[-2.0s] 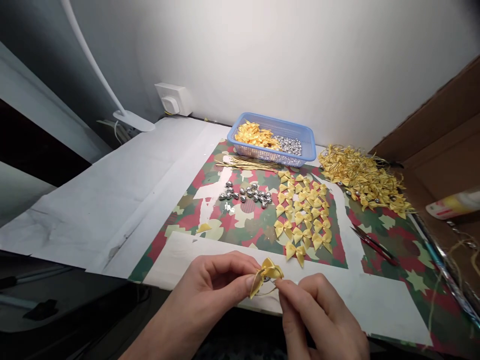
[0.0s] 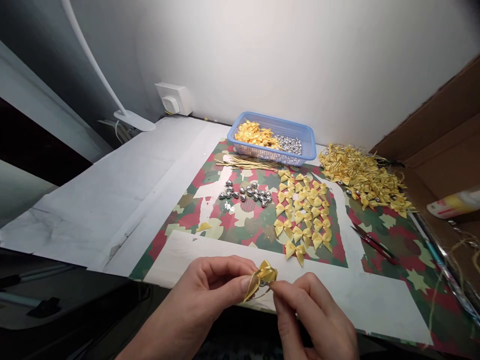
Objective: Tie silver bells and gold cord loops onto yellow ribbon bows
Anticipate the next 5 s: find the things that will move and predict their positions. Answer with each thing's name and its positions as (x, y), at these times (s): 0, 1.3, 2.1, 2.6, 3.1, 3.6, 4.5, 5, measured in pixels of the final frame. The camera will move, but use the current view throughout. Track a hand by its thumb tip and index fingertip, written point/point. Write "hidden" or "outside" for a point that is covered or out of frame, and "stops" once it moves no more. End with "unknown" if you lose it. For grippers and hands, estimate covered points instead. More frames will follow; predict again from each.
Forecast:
yellow ribbon bow with silver bell and gold cord: (262, 277) (259, 293) (264, 294) (264, 295) (265, 297) (266, 302) (268, 298) (267, 297)
left hand: (258, 277)/(258, 282) (257, 303)/(253, 316) (263, 305)/(257, 316) (265, 304)/(259, 314) (264, 304)/(262, 314) (266, 312)/(263, 317) (270, 297)/(263, 310) (270, 293)/(263, 307)
right hand: (282, 294)/(271, 294) (275, 291)/(269, 306) (276, 290)/(273, 308) (275, 292)/(272, 310) (273, 293)/(273, 314) (274, 297)/(273, 318) (279, 298)/(270, 309) (280, 297)/(276, 314)

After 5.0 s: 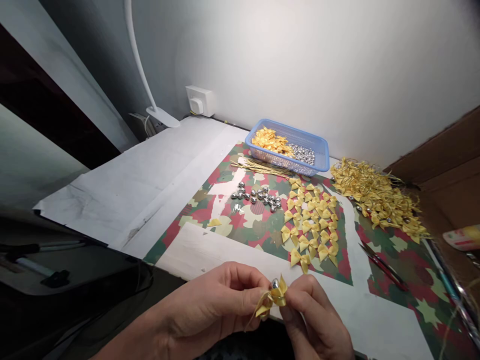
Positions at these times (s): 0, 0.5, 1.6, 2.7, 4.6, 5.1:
yellow ribbon bow with silver bell and gold cord: (272, 297) (272, 298) (272, 300) (272, 297) (267, 265) (272, 287)
left hand: (277, 292)/(268, 305) (277, 295)/(271, 305) (275, 302)/(269, 311) (278, 300)/(270, 312) (253, 265)/(260, 285) (259, 292)/(275, 317)
right hand: (283, 300)/(278, 315) (284, 299)/(280, 313) (284, 301)/(277, 314) (291, 292)/(294, 276) unknown

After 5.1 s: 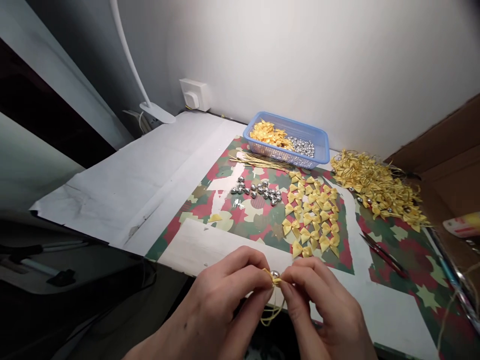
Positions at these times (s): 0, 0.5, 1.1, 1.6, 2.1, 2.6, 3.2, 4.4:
left hand: (262, 283)/(278, 308) (259, 282)/(279, 290) (259, 288)/(272, 301) (256, 285)/(272, 287) (268, 288)/(284, 292) (273, 276)/(276, 313) (269, 280)/(284, 302) (253, 288)/(281, 300)

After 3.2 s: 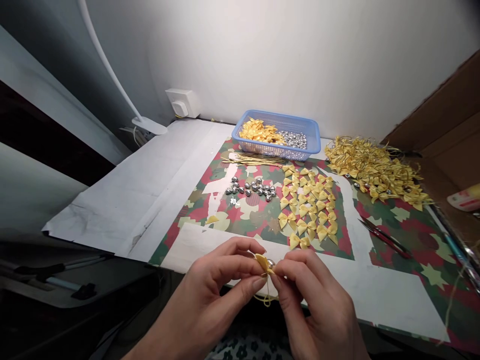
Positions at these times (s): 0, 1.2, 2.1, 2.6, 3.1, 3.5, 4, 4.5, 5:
left hand: (261, 274)/(275, 293) (246, 283)/(271, 291) (255, 279)/(264, 294) (258, 267)/(265, 284) (262, 260)/(263, 275) (261, 258)/(262, 273) (267, 259)/(267, 277) (270, 265)/(268, 283) (273, 269)/(270, 278)
right hand: (284, 278)/(272, 283) (287, 282)/(270, 288) (299, 279)/(280, 263) (280, 286)/(264, 292) (284, 282)/(272, 276) (284, 284)/(272, 278) (280, 281)/(269, 284) (282, 275)/(269, 281) (282, 274)/(271, 279)

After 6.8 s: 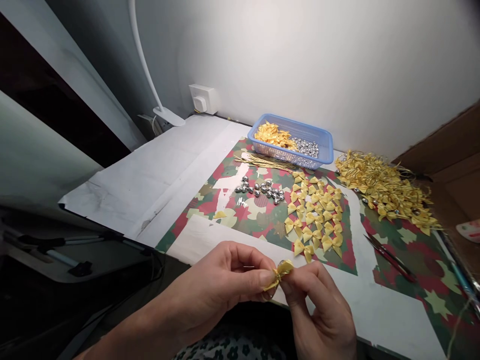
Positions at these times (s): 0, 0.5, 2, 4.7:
left hand: (284, 278)/(280, 288) (284, 276)/(282, 286) (266, 267)/(273, 292) (276, 268)/(271, 285)
right hand: (287, 278)/(281, 294) (286, 280)/(284, 278) unknown

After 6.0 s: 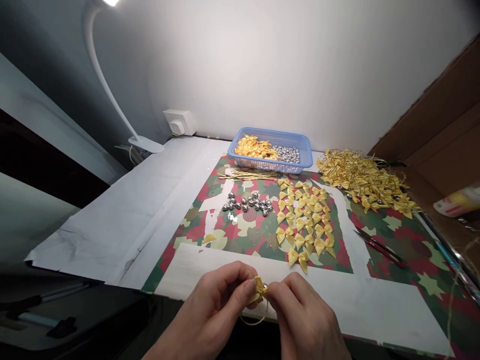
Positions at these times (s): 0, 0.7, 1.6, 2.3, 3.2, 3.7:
yellow ribbon bow with silver bell and gold cord: (260, 289) (261, 286) (262, 289) (261, 289) (265, 298) (274, 300)
left hand: (259, 276)/(254, 302) (264, 283)/(267, 310) (267, 278)/(260, 301) (263, 275)/(260, 296) (265, 288)/(258, 315) (268, 309)/(255, 332)
right hand: (280, 295)/(265, 306) (273, 295)/(258, 293) (304, 260)/(299, 266) (287, 292)/(271, 291) (295, 250)/(287, 249) (313, 247)/(303, 244)

